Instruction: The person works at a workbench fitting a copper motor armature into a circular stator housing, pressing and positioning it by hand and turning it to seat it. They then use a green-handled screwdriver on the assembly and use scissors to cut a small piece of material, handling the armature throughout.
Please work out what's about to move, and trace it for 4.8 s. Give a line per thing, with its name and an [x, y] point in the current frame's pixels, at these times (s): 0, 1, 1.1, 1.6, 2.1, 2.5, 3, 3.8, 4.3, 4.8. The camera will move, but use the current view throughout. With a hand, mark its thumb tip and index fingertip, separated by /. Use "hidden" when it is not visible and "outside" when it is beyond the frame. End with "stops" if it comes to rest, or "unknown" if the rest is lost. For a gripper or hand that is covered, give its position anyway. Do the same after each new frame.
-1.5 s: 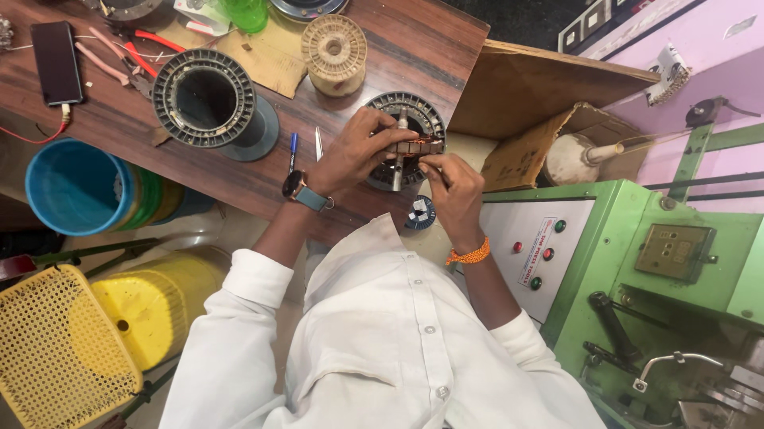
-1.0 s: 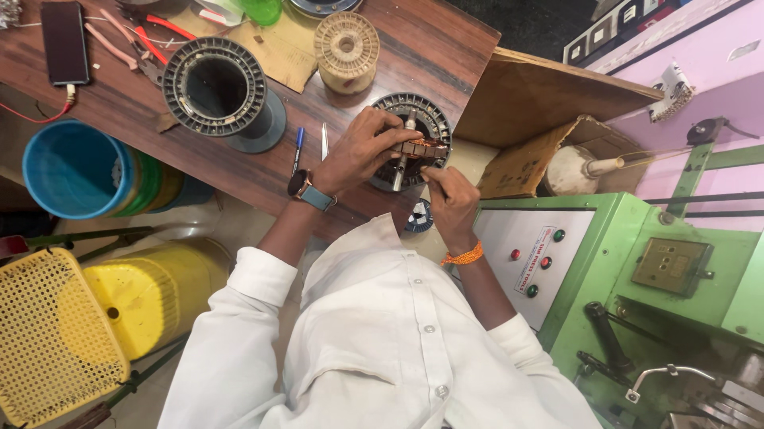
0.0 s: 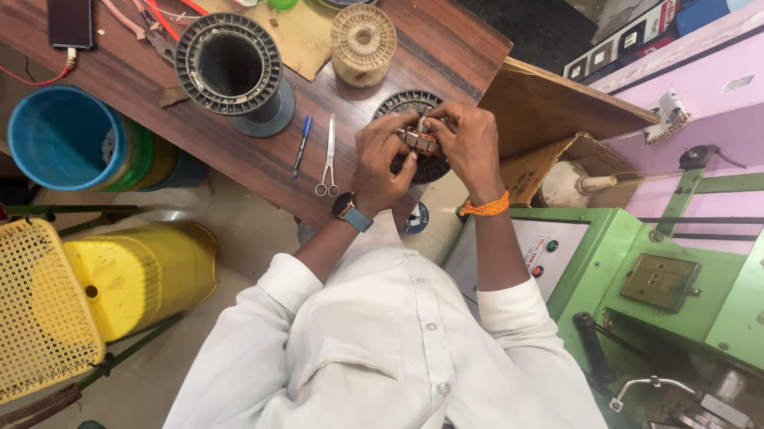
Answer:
left hand: [412, 156]/[406, 154] [427, 180]/[436, 163] [426, 186]/[427, 166] [415, 157]/[406, 155] [413, 155]/[439, 132] [401, 150]/[435, 130] [398, 154]/[429, 149] [412, 152]/[405, 150] [421, 167]/[430, 134] [412, 154]/[430, 144]
right hand: [429, 120]/[434, 115] [428, 173]/[429, 171] [421, 187]/[424, 184] [429, 123]/[433, 118] [461, 143]/[462, 140] [438, 167]/[438, 157] [421, 159]/[423, 160] [428, 123]/[430, 118] [449, 123]/[449, 122] [420, 174]/[419, 169]

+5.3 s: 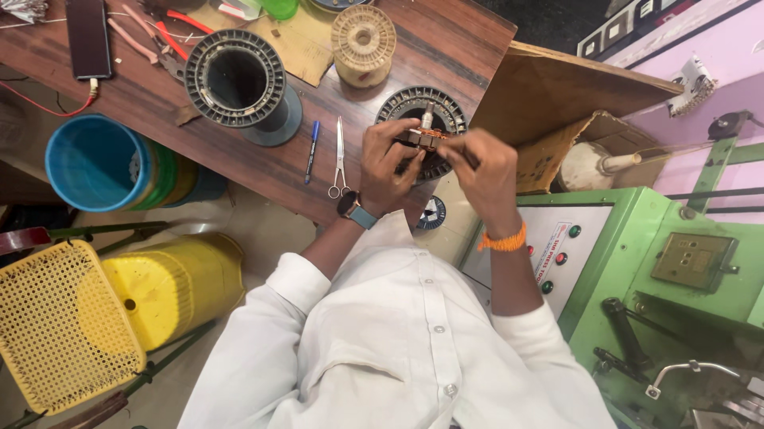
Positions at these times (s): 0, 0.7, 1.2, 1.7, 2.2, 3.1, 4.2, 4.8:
left hand: [421, 155]/[412, 153] [421, 150]/[428, 118] [427, 156]/[437, 129] [424, 156]/[419, 150] [426, 151]/[421, 137] [430, 183]/[423, 166] [436, 157]/[440, 129] [421, 159]/[412, 158]
right hand: [443, 150]/[448, 144] [462, 119]/[463, 116] [441, 161]/[441, 154] [447, 162]/[450, 158] [449, 113]/[452, 110] [434, 188]/[438, 184] [451, 157]/[455, 155] [446, 172]/[451, 169]

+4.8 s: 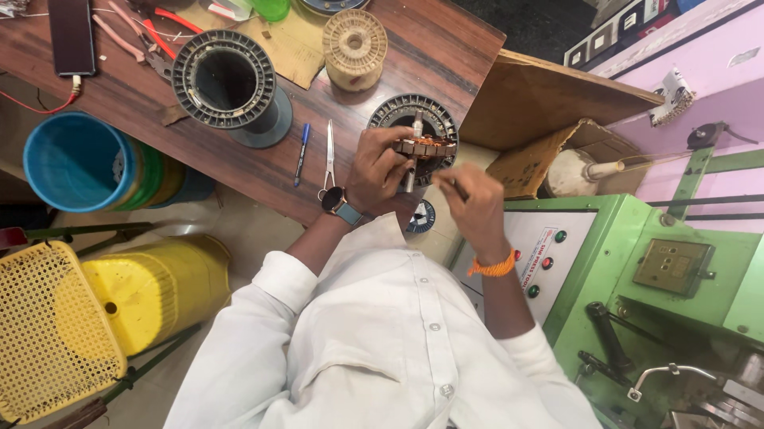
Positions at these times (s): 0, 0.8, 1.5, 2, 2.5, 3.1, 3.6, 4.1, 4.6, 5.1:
left hand: [412, 164]/[402, 162] [413, 158]/[403, 128] [412, 159]/[425, 135] [417, 160]/[426, 135] [411, 161]/[425, 134] [411, 158]/[424, 132] [422, 178]/[422, 165] [417, 165]/[409, 160] [417, 158]/[405, 156] [419, 163]/[427, 134]
right hand: [436, 178]/[441, 174] [428, 140]/[433, 137] [436, 112]/[439, 110] [439, 168]/[440, 164] [445, 171]/[447, 171] [432, 176]/[434, 174] [429, 192]/[431, 188] [431, 157]/[436, 152] [430, 123]/[430, 120] [452, 143]/[454, 141]

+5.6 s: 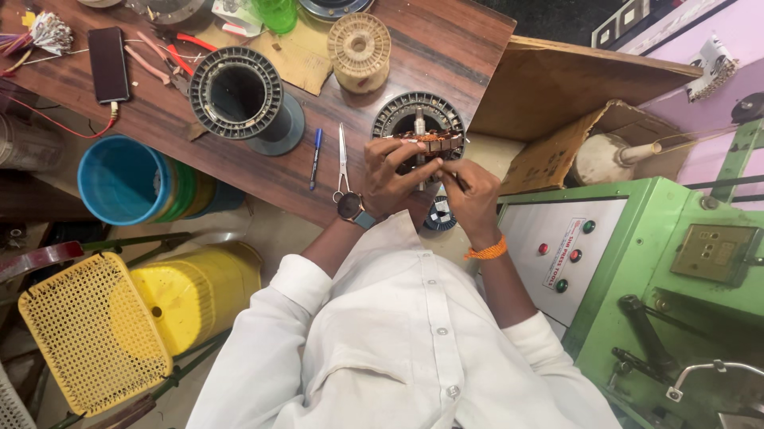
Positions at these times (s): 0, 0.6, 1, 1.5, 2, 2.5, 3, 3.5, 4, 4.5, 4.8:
left hand: [437, 181]/[438, 166] [424, 153]/[413, 156] [426, 154]/[416, 155] [423, 158]/[416, 115] [421, 154]/[433, 130] [414, 153]/[420, 116] [415, 154]/[419, 107] [430, 184]/[437, 161] [423, 157]/[414, 156] [423, 157]/[408, 157] [424, 158]/[416, 128]
right hand: [440, 169]/[441, 166] [429, 126]/[437, 122] [430, 111]/[435, 107] [422, 119]/[427, 111] [465, 149]/[468, 143] [444, 162]/[442, 154] [457, 166]/[443, 152] [442, 189]/[431, 179] [430, 139]/[433, 131] [428, 120]/[429, 120] [442, 122]/[443, 121]

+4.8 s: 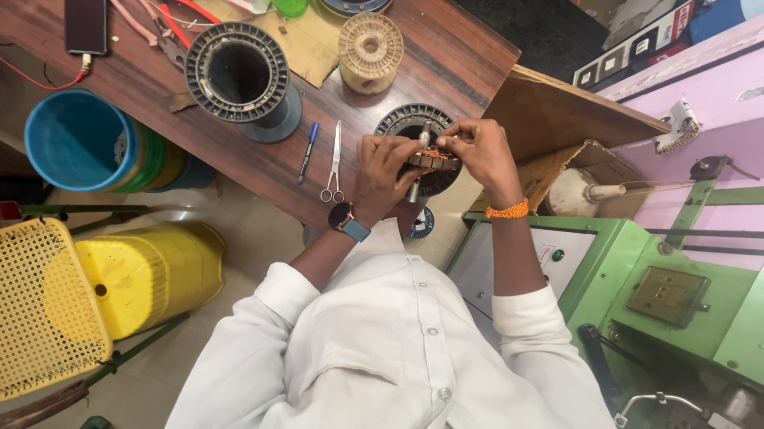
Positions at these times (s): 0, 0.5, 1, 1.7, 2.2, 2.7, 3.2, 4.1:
left hand: [422, 171]/[421, 141] [423, 174]/[438, 148] [430, 193]/[443, 180] [427, 181]/[429, 172] [417, 173]/[409, 174] [430, 179]/[435, 147] [428, 181]/[442, 154] [420, 172]/[413, 171]
right hand: [444, 138]/[445, 137] [448, 177]/[451, 173] [438, 192]/[437, 190] [436, 192]/[445, 195] [429, 140]/[436, 138] [471, 149]/[475, 149] [440, 186]/[439, 182] [432, 139]/[436, 136]

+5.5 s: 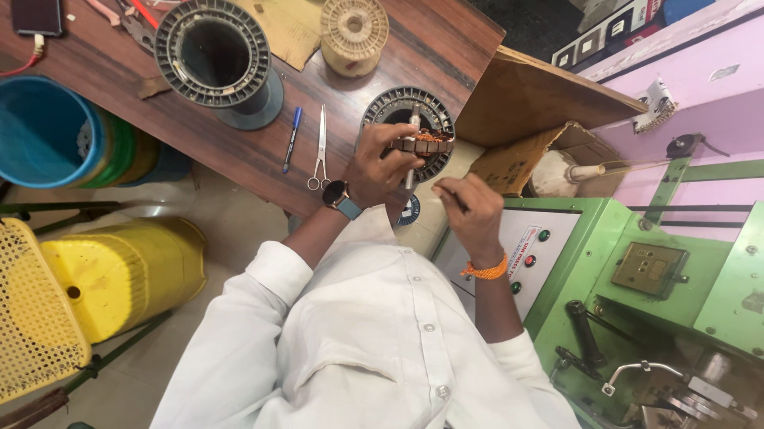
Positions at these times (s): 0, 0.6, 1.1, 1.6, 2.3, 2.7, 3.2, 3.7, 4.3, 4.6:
copper-wound motor armature with steel shaft: [414, 145] [413, 142] [415, 144] [412, 139] [402, 145] [401, 139] [400, 137] [401, 141] stops
left hand: [421, 163]/[410, 159] [418, 157]/[405, 155] [422, 160]/[424, 129] [420, 154]/[428, 122] [402, 179]/[416, 168] [404, 160]/[394, 158] [394, 151]/[386, 152] [389, 149]/[387, 135] [398, 155]/[395, 131] [399, 154]/[414, 128]
right hand: [436, 186]/[441, 184] [420, 112]/[427, 104] [448, 132]/[452, 126] [437, 167]/[438, 165] [408, 192]/[409, 189] [419, 152]/[423, 149] [413, 120]/[413, 117] [417, 117]/[417, 116] [415, 100]/[419, 97] [439, 132]/[440, 131]

